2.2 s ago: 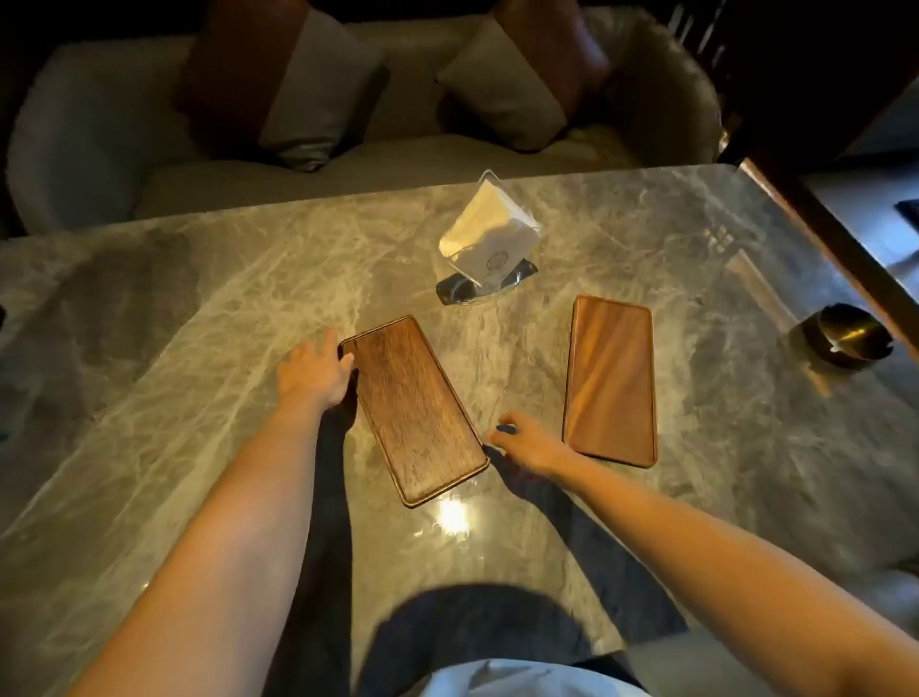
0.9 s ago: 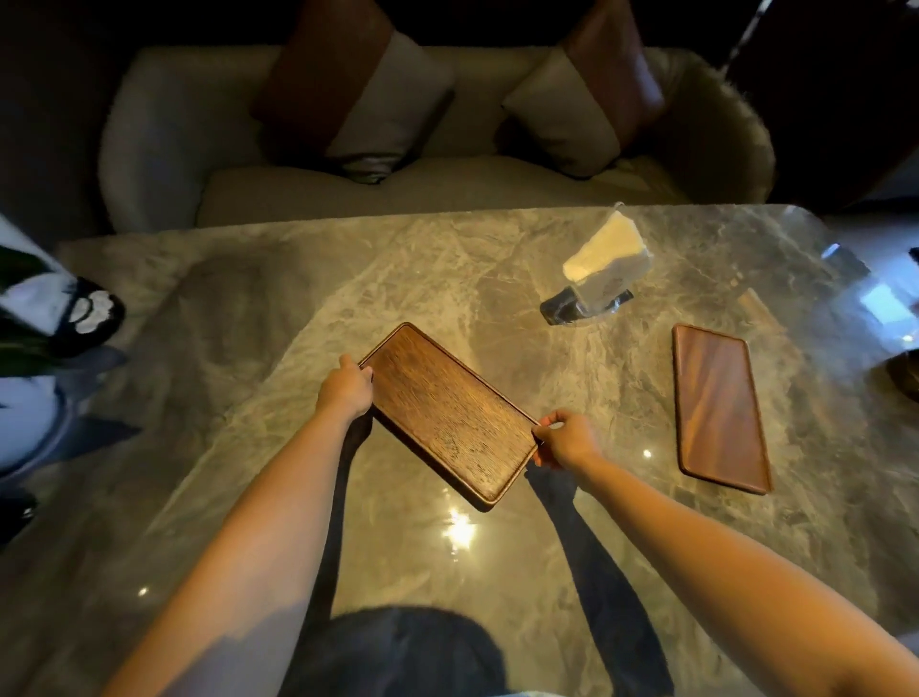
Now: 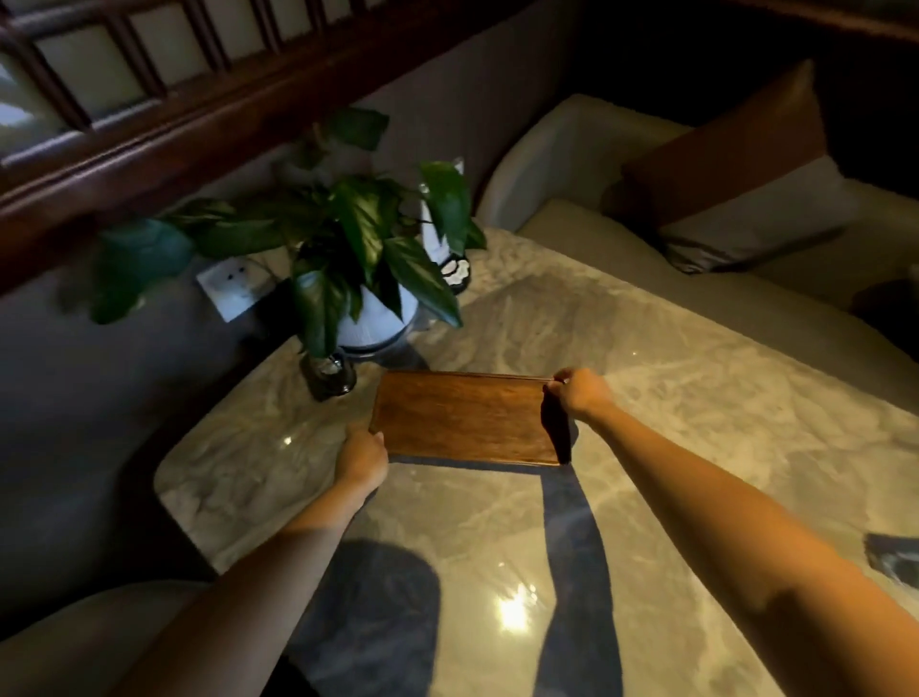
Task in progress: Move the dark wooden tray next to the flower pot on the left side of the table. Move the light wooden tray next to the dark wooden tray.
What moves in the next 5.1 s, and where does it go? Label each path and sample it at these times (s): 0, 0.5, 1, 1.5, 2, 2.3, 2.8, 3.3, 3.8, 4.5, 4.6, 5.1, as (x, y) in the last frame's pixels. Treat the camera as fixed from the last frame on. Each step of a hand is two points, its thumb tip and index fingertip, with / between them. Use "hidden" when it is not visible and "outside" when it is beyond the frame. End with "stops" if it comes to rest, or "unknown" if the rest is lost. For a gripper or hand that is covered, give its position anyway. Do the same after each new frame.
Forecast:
dark wooden tray: (471, 418) (429, 390) (414, 383) (409, 378) (418, 371) stops
left hand: (374, 431)/(366, 435) (367, 451)/(374, 454) (370, 436)/(364, 438) (370, 429)/(358, 435) (378, 400)/(360, 405) (455, 391)/(426, 363) (772, 462)/(752, 393) outside outside outside outside outside
right hand: (548, 379)/(552, 390) (466, 325)/(476, 323) (459, 310)/(472, 301) (445, 321)/(452, 306) (462, 324)/(480, 284) (547, 330)/(573, 281) (904, 470)/outside outside outside outside outside outside

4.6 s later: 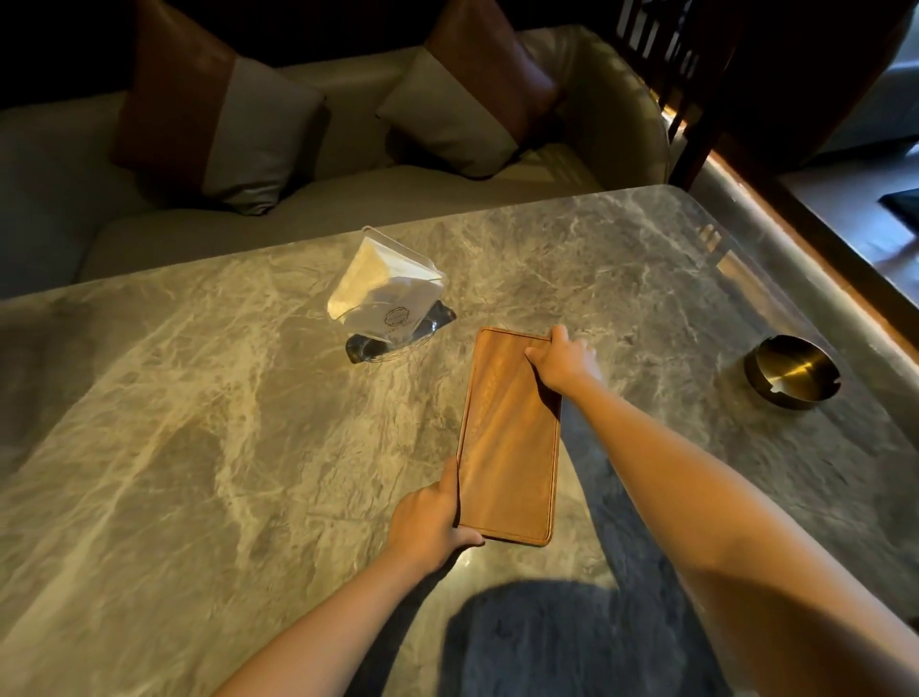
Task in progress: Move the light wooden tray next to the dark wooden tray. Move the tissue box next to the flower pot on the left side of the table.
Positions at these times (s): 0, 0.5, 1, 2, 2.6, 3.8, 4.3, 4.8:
light wooden tray: (510, 434) (340, 394) outside (8, 538) outside outside stops
left hand: (488, 532)/(454, 441) (305, 510)/(269, 424) outside outside outside outside (244, 312)/(213, 244) (370, 321)/(322, 241)
right hand: (531, 346)/(554, 341) (365, 284)/(401, 271) outside/(33, 332) (7, 474)/(53, 429) outside/(51, 419) (29, 363)/(29, 288) (295, 279)/(313, 199) (397, 302)/(415, 221)

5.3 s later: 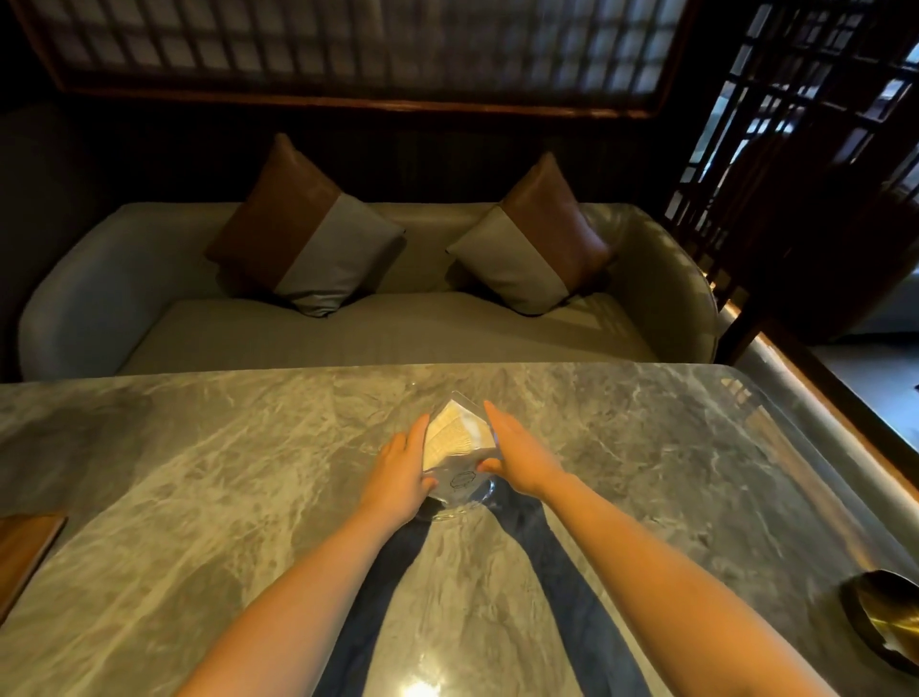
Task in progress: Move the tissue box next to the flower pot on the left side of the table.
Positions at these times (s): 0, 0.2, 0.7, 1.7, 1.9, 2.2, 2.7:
clear tissue box: (458, 451) (458, 464) (387, 540) outside outside outside outside
left hand: (436, 477)/(422, 409) (433, 489)/(423, 427) (354, 568)/(352, 489) outside outside outside outside
right hand: (475, 470)/(484, 402) (476, 479)/(480, 428) (402, 561)/(427, 489) outside outside outside outside

